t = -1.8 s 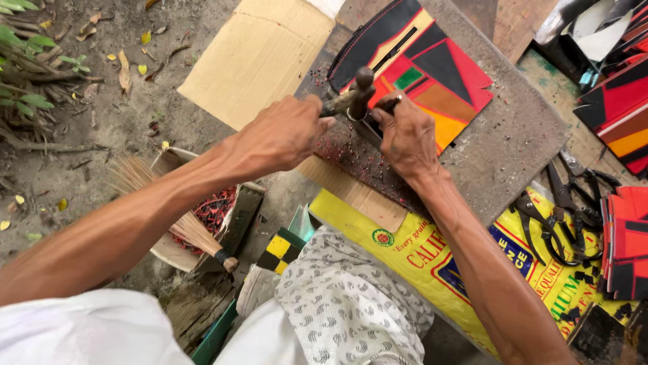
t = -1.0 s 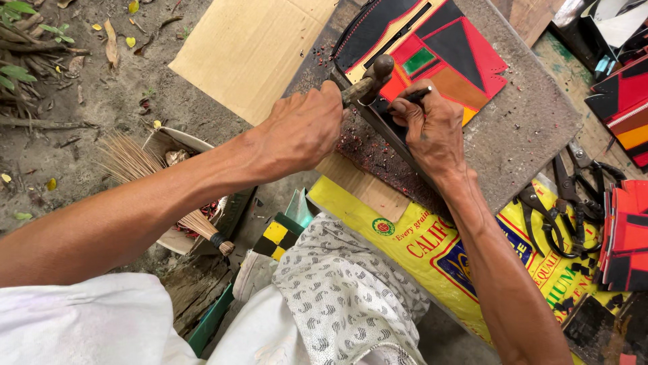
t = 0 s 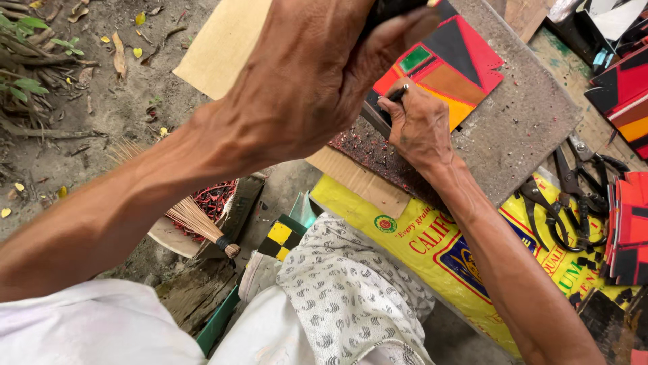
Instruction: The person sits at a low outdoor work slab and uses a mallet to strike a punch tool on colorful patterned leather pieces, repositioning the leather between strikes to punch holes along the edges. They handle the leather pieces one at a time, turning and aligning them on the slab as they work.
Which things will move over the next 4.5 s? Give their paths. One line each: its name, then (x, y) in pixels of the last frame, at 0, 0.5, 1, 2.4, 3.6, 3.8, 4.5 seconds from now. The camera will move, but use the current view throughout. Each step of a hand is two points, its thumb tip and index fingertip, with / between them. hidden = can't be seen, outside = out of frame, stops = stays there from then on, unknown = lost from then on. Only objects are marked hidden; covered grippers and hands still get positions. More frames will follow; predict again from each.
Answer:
ball-peen hammer: (395, 8) (379, 63) (354, 73) (356, 102) (406, 12) (396, 72) (378, 6)
metal hole punch: (396, 94) (392, 93) (386, 100) (414, 104) (401, 97) (400, 98) (393, 100)
left hand: (382, 58)/(360, 40) (376, 86)/(340, 81) (345, 93)/(310, 94) (343, 122)/(319, 118) (401, 44)/(390, 27) (377, 100)/(353, 83) (395, 25)/(383, 41)
right hand: (380, 98)/(391, 97) (373, 96)/(388, 93) (378, 101)/(384, 88) (403, 103)/(405, 108) (383, 99)/(396, 101) (381, 101)/(394, 92) (379, 105)/(393, 102)

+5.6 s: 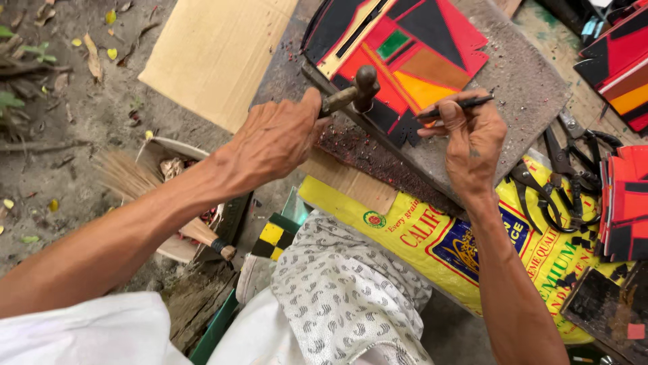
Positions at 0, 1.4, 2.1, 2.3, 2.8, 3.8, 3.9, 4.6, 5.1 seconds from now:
ball-peen hammer: (339, 99) (344, 83) (374, 18) (366, 61) (358, 44) (332, 85) (335, 94) stops
metal hole punch: (456, 105) (397, 89) (386, 86) (387, 84) (384, 85) (385, 82) (391, 84) (400, 91) (397, 90)
left hand: (329, 118)/(305, 114) (335, 105)/(310, 99) (358, 64)/(329, 56) (366, 86)/(333, 70) (348, 75)/(314, 70) (326, 104)/(302, 102) (324, 113)/(302, 113) (330, 114)/(306, 111) (331, 105)/(307, 103)
right hand: (444, 103)/(442, 106) (385, 90)/(388, 93) (374, 89)/(383, 88) (372, 88)/(381, 87) (367, 85)/(379, 83) (376, 87)/(379, 82) (377, 83)/(384, 87) (393, 90)/(395, 96) (383, 93)/(392, 99)

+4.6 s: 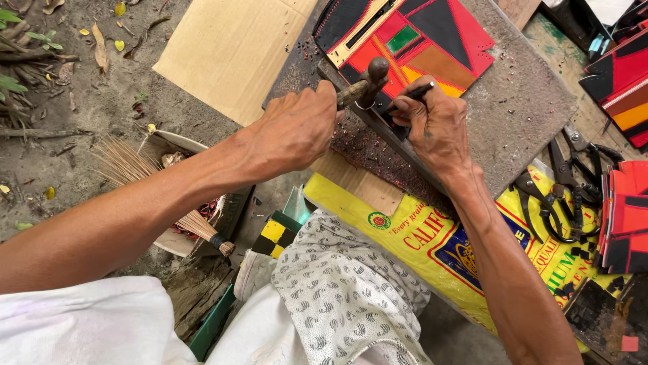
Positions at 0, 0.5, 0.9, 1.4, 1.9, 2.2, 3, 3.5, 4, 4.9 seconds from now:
ball-peen hammer: (351, 93) (348, 90) (396, 75) (393, 59) (374, 65) (363, 69) (349, 96) (347, 96) stops
metal hole punch: (409, 96) (406, 95) (401, 97) (397, 97) (395, 93) (393, 98) (450, 85) (415, 106) stops
left hand: (340, 115)/(316, 110) (342, 106)/(318, 103) (400, 84)/(370, 69) (383, 86)/(351, 74) (394, 10)/(385, 33) (363, 82)/(331, 75) (336, 116)/(312, 110) (335, 117)/(309, 111) (336, 120)/(311, 113) (329, 119)/(305, 110)
right hand: (403, 94)/(404, 101) (392, 97)/(401, 103) (389, 93)/(395, 95) (381, 97)/(393, 98) (378, 97)/(392, 100) (380, 97)/(390, 92) (437, 78)/(436, 87) (407, 103)/(405, 108) (399, 104)/(405, 109) (398, 105)/(405, 107)

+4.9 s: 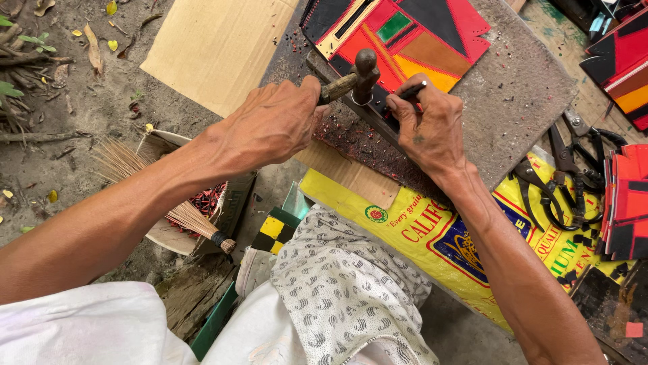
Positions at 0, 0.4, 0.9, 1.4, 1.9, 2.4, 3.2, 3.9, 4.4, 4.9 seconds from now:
ball-peen hammer: (337, 88) (362, 61) (422, 4) (384, 71) outside (346, 80) (332, 77) (337, 73) (339, 49) (371, 47)
metal hole punch: (409, 92) (404, 91) (399, 92) (396, 92) (391, 89) (392, 91) (461, 65) (457, 74) (417, 74) (419, 80)
colorful patchwork leather panel with zipper: (400, 32) (400, 32) (400, 32) (400, 32) (400, 32) (400, 32) (400, 32) (400, 32) (400, 32) (364, 13)
left hand: (323, 112)/(298, 104) (344, 86)/(323, 80) (398, 55)/(387, 29) (376, 88)/(350, 67) (385, 12)/(356, 23) (334, 99)/(309, 99) (322, 95)/(292, 95) (326, 91)/(305, 92) (328, 94)/(314, 74) (346, 88)/(345, 57)
right hand: (393, 96)/(400, 97) (392, 97)/(398, 95) (386, 96)/(394, 92) (383, 96)/(394, 93) (378, 96)/(390, 96) (386, 99)/(391, 95) (459, 43)/(454, 55) (452, 60)/(450, 69) (420, 59)/(417, 66) (416, 71)/(415, 76)

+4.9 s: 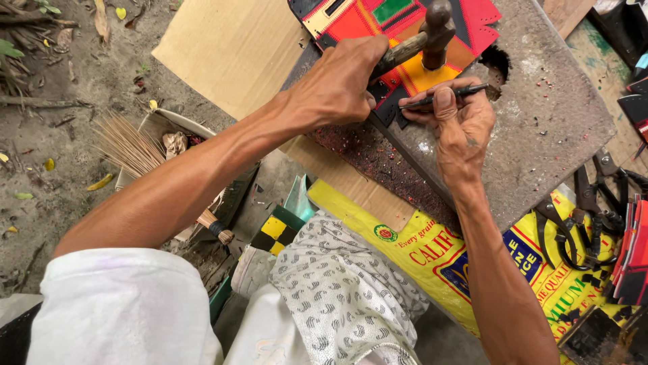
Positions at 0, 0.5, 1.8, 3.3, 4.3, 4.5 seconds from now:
ball-peen hammer: (398, 55) (395, 40) (389, 71) (396, 43) (343, 73) (342, 72)
metal hole punch: (446, 96) (419, 91) (405, 83) (400, 80) (413, 84) (409, 86)
left hand: (366, 94)/(370, 62) (379, 76)/(366, 56) (392, 97)/(349, 84) (376, 83)/(348, 68) (331, 100)/(301, 97) (329, 102)/(299, 96)
right hand: (444, 88)/(441, 91) (409, 85)/(408, 90) (394, 86)/(395, 83) (385, 83)/(394, 85) (400, 83)/(403, 92) (396, 87)/(400, 94)

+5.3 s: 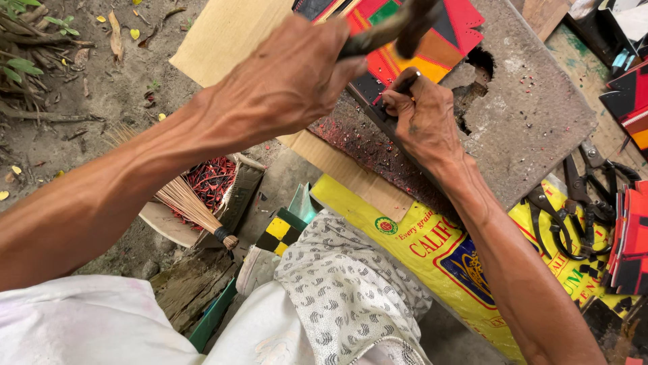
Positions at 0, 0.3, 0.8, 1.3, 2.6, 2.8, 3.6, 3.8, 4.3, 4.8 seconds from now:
ball-peen hammer: (373, 38) (398, 49) (402, 32) hidden (296, 68) (308, 39) (368, 20) (367, 28) (393, 29) (389, 32)
metal hole punch: (401, 86) (402, 84) (401, 85) (401, 85) (497, 22) (514, 75) (463, 140) (443, 102) (454, 101) (453, 99)
colorful patchwork leather panel with zipper: (400, 25) (400, 25) (400, 25) (400, 25) (392, 30) (409, 36) (451, 86) stops
left hand: (362, 67)/(338, 50) (396, 65)/(372, 42) (381, 68)/(355, 48) unknown
right hand: (392, 88)/(395, 93) (389, 86)/(394, 91) (386, 87)/(392, 93) (386, 91)/(392, 96) (490, 7)/(495, 32) (522, 58)/(504, 73) (468, 133)/(457, 139) (448, 91)/(436, 98) (464, 92)/(449, 98) (465, 88)/(448, 95)

